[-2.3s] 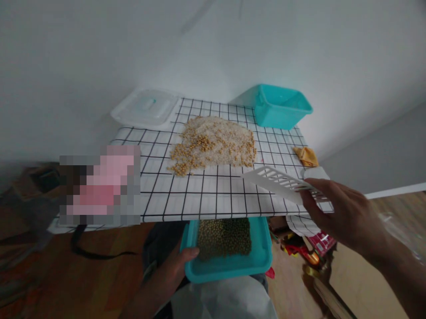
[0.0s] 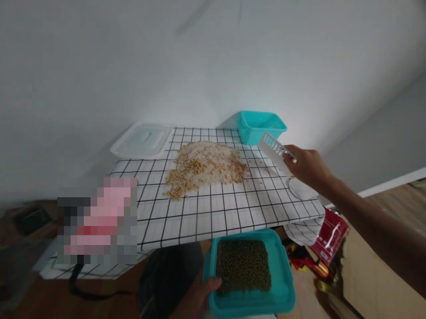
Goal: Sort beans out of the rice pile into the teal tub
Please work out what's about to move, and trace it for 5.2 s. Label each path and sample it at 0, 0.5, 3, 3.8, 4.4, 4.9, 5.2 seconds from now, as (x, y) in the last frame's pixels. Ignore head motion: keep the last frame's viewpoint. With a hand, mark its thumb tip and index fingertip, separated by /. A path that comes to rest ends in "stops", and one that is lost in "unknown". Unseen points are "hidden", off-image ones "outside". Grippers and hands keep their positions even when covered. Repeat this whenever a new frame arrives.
white slotted plastic scraper: (276, 152) (265, 174) (214, 210) (263, 176) (255, 166) (258, 186) (273, 190)
teal tub with beans: (249, 270) (259, 263) (216, 261) (228, 259) (244, 260) (254, 250) (255, 250)
left hand: (219, 275)/(225, 254) (233, 265)/(237, 247) (187, 263)/(197, 254) (199, 270)/(203, 262) (216, 261)/(226, 249) (230, 251)/(235, 238) (231, 251)/(235, 236)
right hand: (286, 155)/(282, 150) (272, 180)/(268, 177) (242, 223)/(225, 211) (286, 188)/(274, 176) (269, 174)/(261, 165) (272, 197)/(262, 185) (293, 203)/(282, 189)

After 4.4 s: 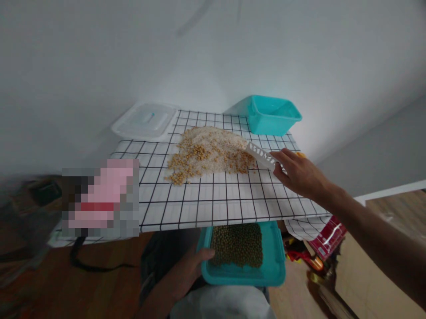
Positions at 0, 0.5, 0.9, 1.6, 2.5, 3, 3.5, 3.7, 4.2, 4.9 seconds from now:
white slotted plastic scraper: (262, 156) (264, 177) (281, 183) (260, 197) (320, 200) (265, 235) (250, 195) (264, 205) (260, 204) (261, 209)
teal tub with beans: (242, 251) (254, 242) (255, 242) (252, 243) (250, 242) (245, 241) (239, 246) stops
left hand: (214, 249)/(225, 238) (229, 240)/(234, 229) (230, 240)/(235, 226) (227, 242)/(233, 226) (226, 241)/(229, 221) (221, 240)/(227, 223) (214, 244)/(221, 229) (211, 245)/(219, 232) (212, 245)/(219, 237) (212, 244)/(220, 241)
right hand: (278, 166)/(269, 156) (279, 191)/(269, 177) (302, 199)/(291, 183) (288, 221)/(274, 206) (340, 213)/(330, 201) (302, 269)/(286, 249) (278, 212)/(263, 200) (285, 216)/(270, 204) (285, 215)/(271, 203) (291, 221)/(275, 212)

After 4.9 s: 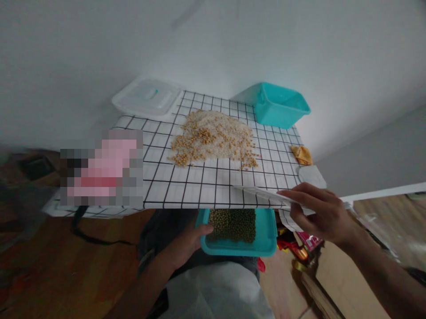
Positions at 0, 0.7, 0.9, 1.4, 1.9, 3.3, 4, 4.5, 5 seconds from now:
white slotted plastic scraper: (265, 194) (278, 145) (283, 160) (280, 170) (258, 178) (292, 182) (262, 201) (274, 147) (278, 163)
teal tub with beans: (236, 228) (242, 229) (244, 229) (243, 230) (244, 230) (243, 226) (243, 227) stops
right hand: (293, 208)/(280, 198) (295, 151)/(285, 144) (298, 166)/(291, 157) (301, 181)/(294, 171) (284, 190)/(272, 181) (307, 191)/(294, 183) (295, 217)/(280, 203) (289, 150)/(280, 146) (295, 169)/(285, 161)

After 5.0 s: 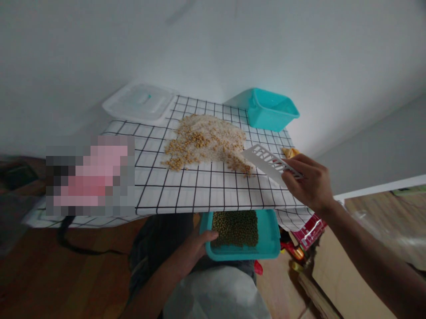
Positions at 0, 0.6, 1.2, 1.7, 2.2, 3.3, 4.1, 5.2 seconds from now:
white slotted plastic scraper: (270, 165) (290, 191) (269, 207) (256, 215) (237, 211) (258, 149) (281, 169) (230, 192)
teal tub with beans: (240, 232) (239, 231) (240, 231) (239, 232) (232, 233) (234, 232) (242, 230) (217, 234)
left hand: (218, 230)/(223, 215) (217, 230)/(222, 212) (218, 232)/(222, 212) (217, 232)/(220, 211) (209, 233)/(215, 214) (209, 230)/(217, 218) (219, 229)/(224, 214) (192, 233)/(202, 224)
right hand: (285, 171)/(276, 163) (311, 204)/(302, 193) (284, 224)/(272, 208) (278, 237)/(263, 220) (259, 231)/(246, 215) (277, 155)/(267, 150) (301, 183)/(292, 174) (254, 210)/(242, 197)

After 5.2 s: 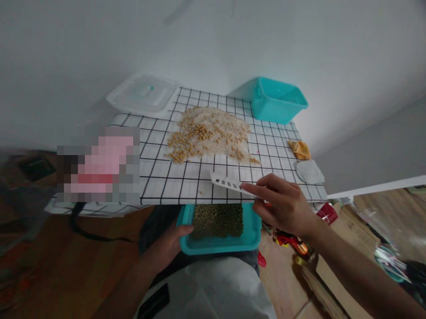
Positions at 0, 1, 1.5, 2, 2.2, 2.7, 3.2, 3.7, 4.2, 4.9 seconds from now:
white slotted plastic scraper: (232, 183) (276, 155) (264, 161) (282, 175) (274, 177) (273, 186) (271, 193) (265, 198) (264, 198) (253, 211)
teal tub with beans: (219, 225) (235, 226) stops
left hand: (195, 224)/(205, 216) (210, 224)/(220, 214) (216, 221)/(225, 208) (216, 220)/(222, 203) (216, 221)/(222, 205) (214, 221)/(222, 207) (212, 221)/(220, 207) (214, 221)/(221, 205) (214, 222)/(222, 212) (213, 222)/(222, 207)
right hand: (257, 202)/(245, 189) (291, 158)/(285, 157) (280, 168)/(271, 165) (301, 182)/(291, 176) (292, 188)/(282, 179) (291, 197)/(281, 187) (290, 207)/(281, 194) (288, 213)/(277, 199) (284, 213)/(273, 199) (283, 221)/(267, 211)

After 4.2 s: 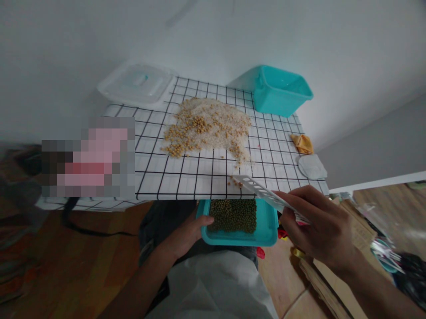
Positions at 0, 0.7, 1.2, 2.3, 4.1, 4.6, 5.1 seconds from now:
white slotted plastic scraper: (265, 194) (253, 208) (250, 144) (176, 125) (175, 126) (194, 139) (190, 129)
teal tub with beans: (237, 219) (236, 220) (235, 222) hidden (184, 230) (187, 229) (192, 227)
right hand: (286, 210)/(274, 196) (285, 218)/(269, 208) (271, 145)/(259, 143) (200, 110)/(184, 116) (197, 122)/(183, 123) (221, 127)/(203, 131) (215, 123)/(199, 127)

